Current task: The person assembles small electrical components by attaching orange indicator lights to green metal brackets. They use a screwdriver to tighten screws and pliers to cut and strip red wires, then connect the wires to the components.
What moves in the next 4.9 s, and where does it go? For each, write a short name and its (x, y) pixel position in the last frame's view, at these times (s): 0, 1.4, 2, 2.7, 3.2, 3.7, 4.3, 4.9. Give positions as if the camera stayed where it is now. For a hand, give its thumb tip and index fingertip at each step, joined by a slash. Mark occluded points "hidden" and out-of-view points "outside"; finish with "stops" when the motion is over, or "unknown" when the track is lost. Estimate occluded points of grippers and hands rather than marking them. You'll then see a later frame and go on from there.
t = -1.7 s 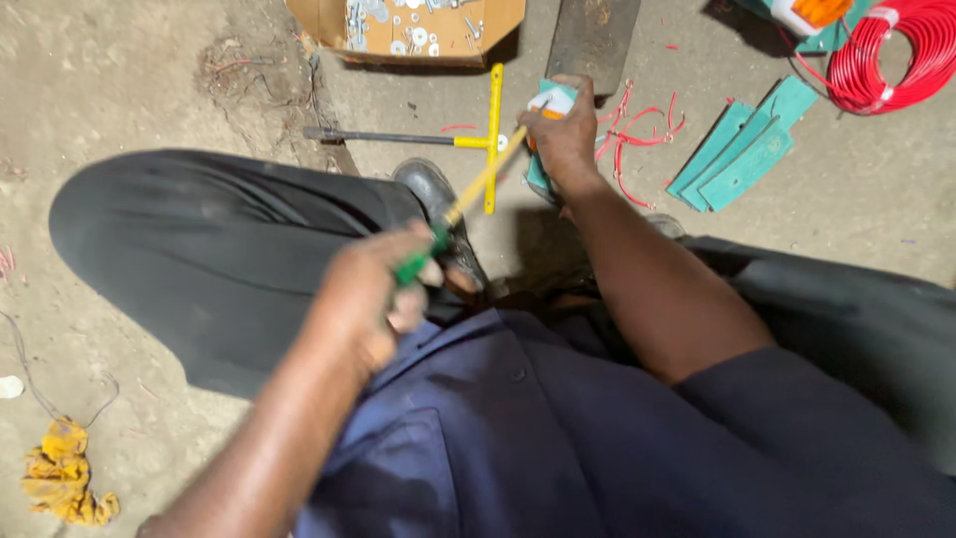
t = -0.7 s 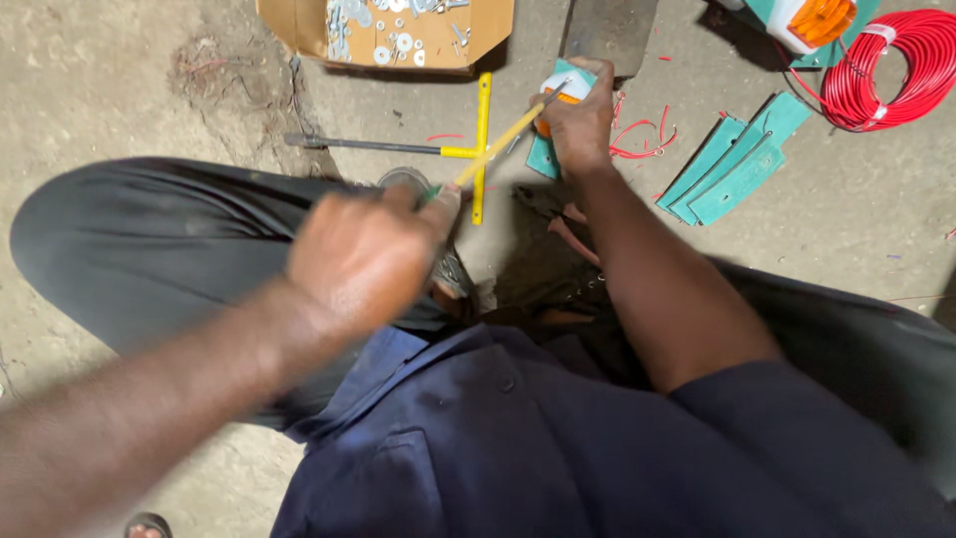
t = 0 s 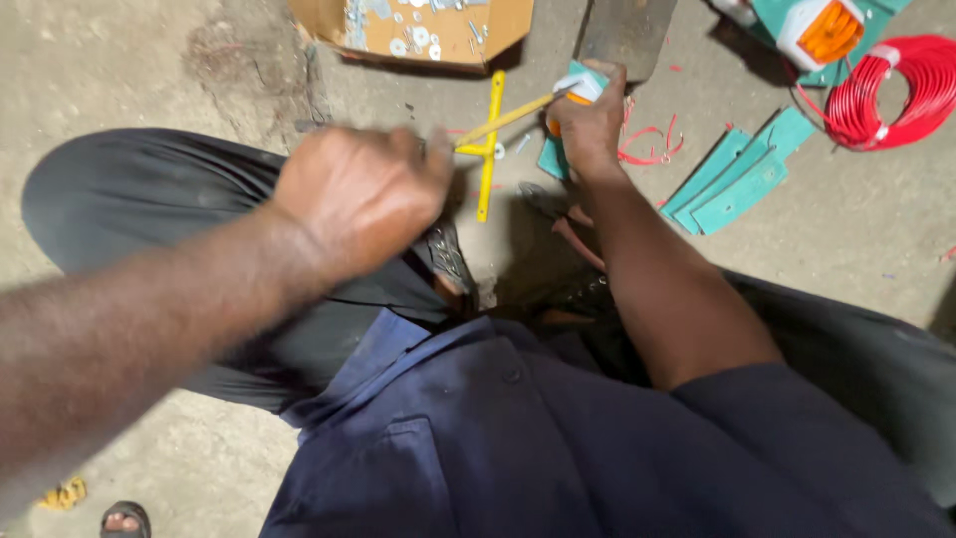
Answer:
green-handled screwdriver with yellow shaft: (463, 140) (468, 165) (468, 171) (468, 177) (469, 159) (469, 143) (472, 168) (456, 161)
left hand: (433, 181)/(435, 169) (433, 204)/(440, 178) (436, 192)/(433, 167) (436, 188)/(440, 172) (436, 195)/(437, 176) (423, 181)/(432, 152) (430, 181)/(428, 171) (421, 186)/(404, 166)
right hand: (550, 104)/(587, 64) (550, 99)/(587, 64) (550, 96)/(592, 62) (545, 93)/(586, 62) (550, 95)/(586, 60) (548, 99)/(586, 62) (552, 99)/(584, 62) (568, 91)/(617, 48)

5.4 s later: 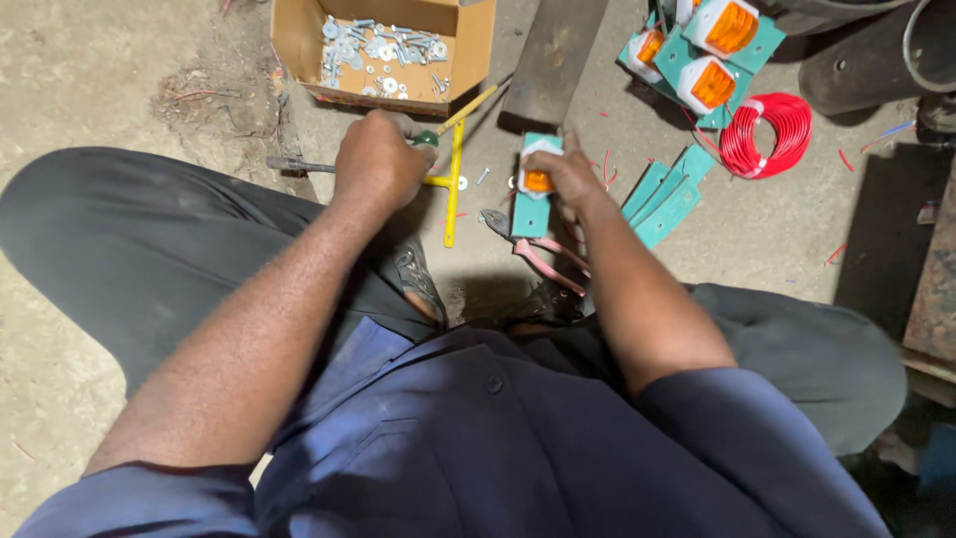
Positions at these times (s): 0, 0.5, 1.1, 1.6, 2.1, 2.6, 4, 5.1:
green-handled screwdriver with yellow shaft: (453, 120) (406, 165) (466, 214) (468, 246) stops
orange indicator light on green bracket: (536, 182) (543, 180) (550, 160) (477, 208) (444, 170) (298, 36) outside (362, 28)
left hand: (431, 157)/(417, 148) (389, 187)/(370, 171) (481, 225)/(482, 219) (472, 233)/(472, 165) (447, 187)/(449, 177) outside/(340, 18) outside (377, 92)/(358, 45)
right hand: (527, 160)/(558, 111) (540, 145)/(539, 142) (564, 117)/(540, 122) (491, 153)/(464, 187) (471, 189)/(460, 188) (401, 182)/(396, 196) (387, 83)/(390, 82) (489, 108)/(493, 96)

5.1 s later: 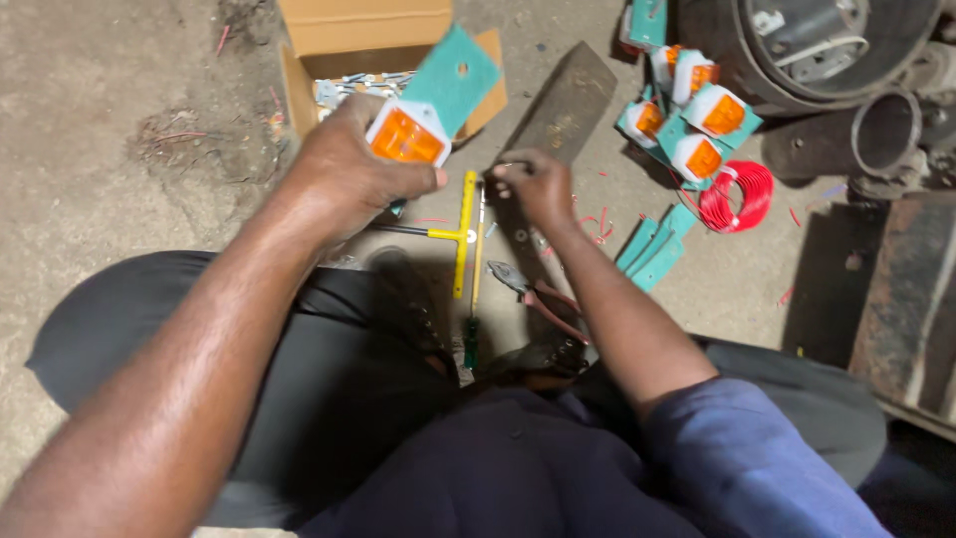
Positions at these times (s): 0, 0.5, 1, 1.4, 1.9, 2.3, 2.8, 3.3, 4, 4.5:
orange indicator light on green bracket: (421, 123) (490, 174) (490, 181) (490, 181) (497, 172) (496, 171) (497, 170) (499, 169) (500, 170) (498, 160)
pink-handled pliers: (536, 296) (536, 296) (536, 296) (536, 296) (530, 295) (555, 260) (582, 193) (574, 175) (562, 197) (762, 267)
small silver screw: (500, 167) (570, 183) (515, 171) hidden hidden hidden hidden hidden hidden hidden
left hand: (437, 186)/(409, 133) (488, 208)/(475, 189) (499, 208)/(501, 186) (497, 206)/(499, 186) (497, 202)/(485, 176) (495, 203)/(464, 147) (497, 201)/(495, 171) (500, 198)/(497, 167) (500, 200)/(499, 166) (497, 192)/(488, 163)
right hand: (499, 167)/(503, 155) (565, 180)/(570, 168) (513, 172)/(513, 159) (508, 176)/(499, 163) (530, 319)/(548, 291) (562, 273)/(572, 270) (573, 211)/(580, 210) (570, 193)/(578, 178) (568, 201)/(560, 191) (759, 262)/(732, 241)

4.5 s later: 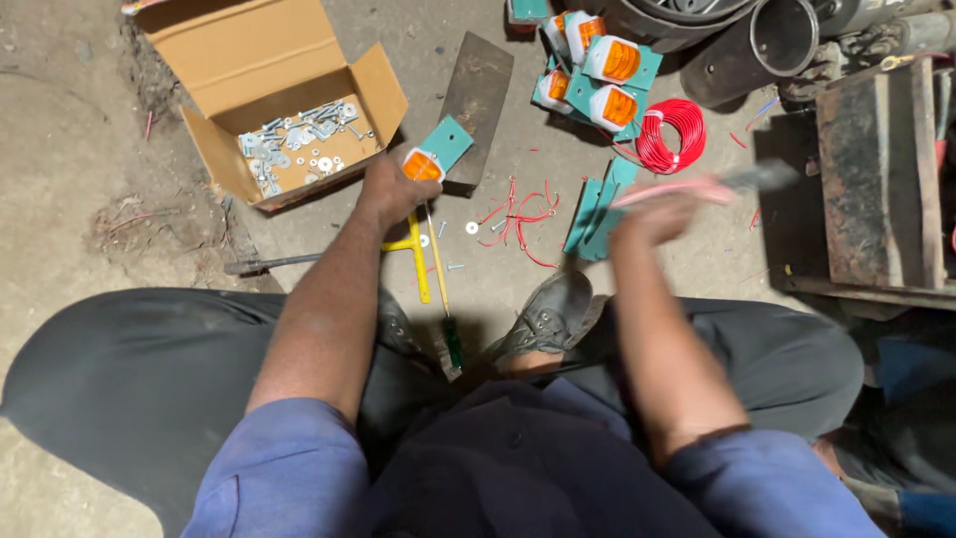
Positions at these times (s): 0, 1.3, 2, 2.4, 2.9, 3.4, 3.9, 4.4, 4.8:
green-handled screwdriver with yellow shaft: (442, 291) (442, 291) (442, 291) (443, 295) (407, 226) (408, 234) (436, 249) (469, 272) (475, 264)
orange indicator light on green bracket: (430, 160) (493, 173) (524, 192) (510, 192) (522, 160) (531, 152) (532, 144) (542, 138) (546, 138)
pink-handled pliers: (705, 187) (489, 259) stops
left hand: (436, 189)/(422, 166) (505, 211)/(477, 178) (462, 217)/(449, 213) (434, 270)/(430, 266) (426, 237)/(410, 242) (395, 210)/(402, 212) (434, 318)/(419, 290) (433, 343)/(409, 315) (435, 339)/(417, 321)
right hand: (703, 184)/(673, 173) (494, 169)/(483, 175) (507, 176)/(530, 168) (497, 183)/(508, 172) (498, 169)/(526, 137) (504, 165)/(538, 127) (498, 160)/(550, 125) (507, 153)/(554, 119) (507, 148)/(562, 111)

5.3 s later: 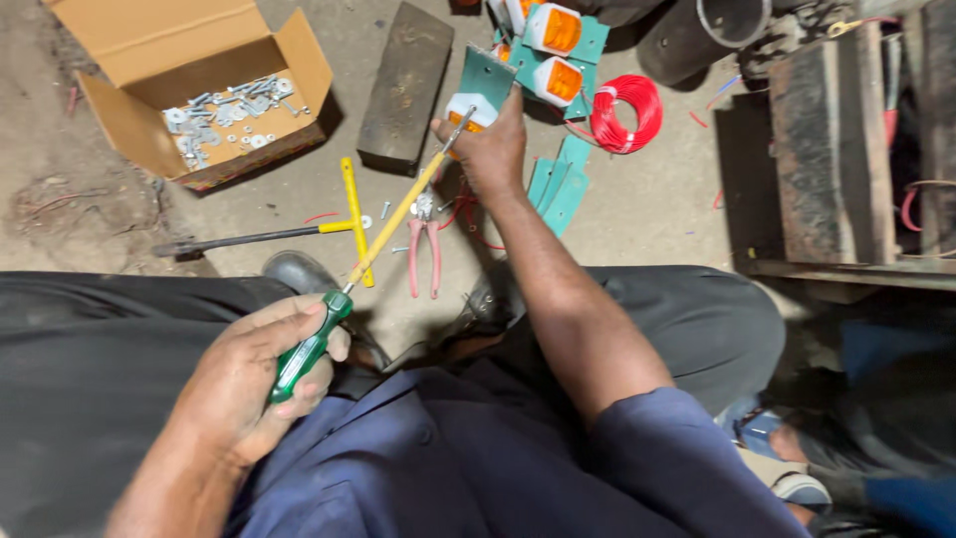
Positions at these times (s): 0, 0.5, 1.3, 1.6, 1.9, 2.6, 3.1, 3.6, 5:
green-handled screwdriver with yellow shaft: (373, 251) (366, 248) (349, 247) (334, 246) (338, 251) (318, 272) (303, 249) (309, 238) (299, 240)
orange indicator light on green bracket: (474, 108) (469, 113) (455, 122) (447, 127) (443, 128) (398, 178) (375, 182) (375, 187) (376, 179)
left hand: (316, 310)/(339, 315) (313, 300)/(315, 296) (292, 297)/(291, 291) (303, 314)/(290, 284) (310, 322)/(301, 288) (252, 316)/(271, 309) (253, 294)/(268, 292) (278, 280)/(271, 258) (282, 279)/(276, 265)
right hand: (435, 124)/(495, 77) (431, 127)/(482, 92) (420, 135)/(465, 105) (415, 140)/(461, 117) (414, 140)/(460, 118) (376, 195)/(413, 157) (353, 200)/(388, 161) stops

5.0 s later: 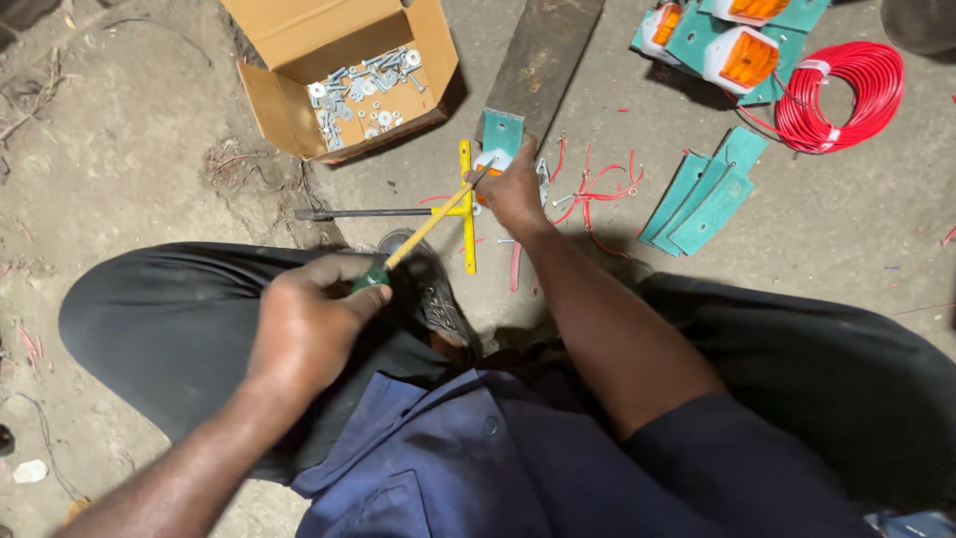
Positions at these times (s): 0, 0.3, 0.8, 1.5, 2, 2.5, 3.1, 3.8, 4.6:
green-handled screwdriver with yellow shaft: (403, 250) (397, 254) (389, 241) (391, 251) (391, 243) (404, 241) (398, 238) (401, 235) (392, 224)
left hand: (385, 288)/(382, 271) (368, 289)/(363, 259) (362, 282)/(360, 252) (362, 276)/(357, 256) (365, 283)/(361, 261) (369, 281)/(363, 265) (369, 262)/(364, 259) (370, 260)/(364, 260) (368, 261)/(367, 246)

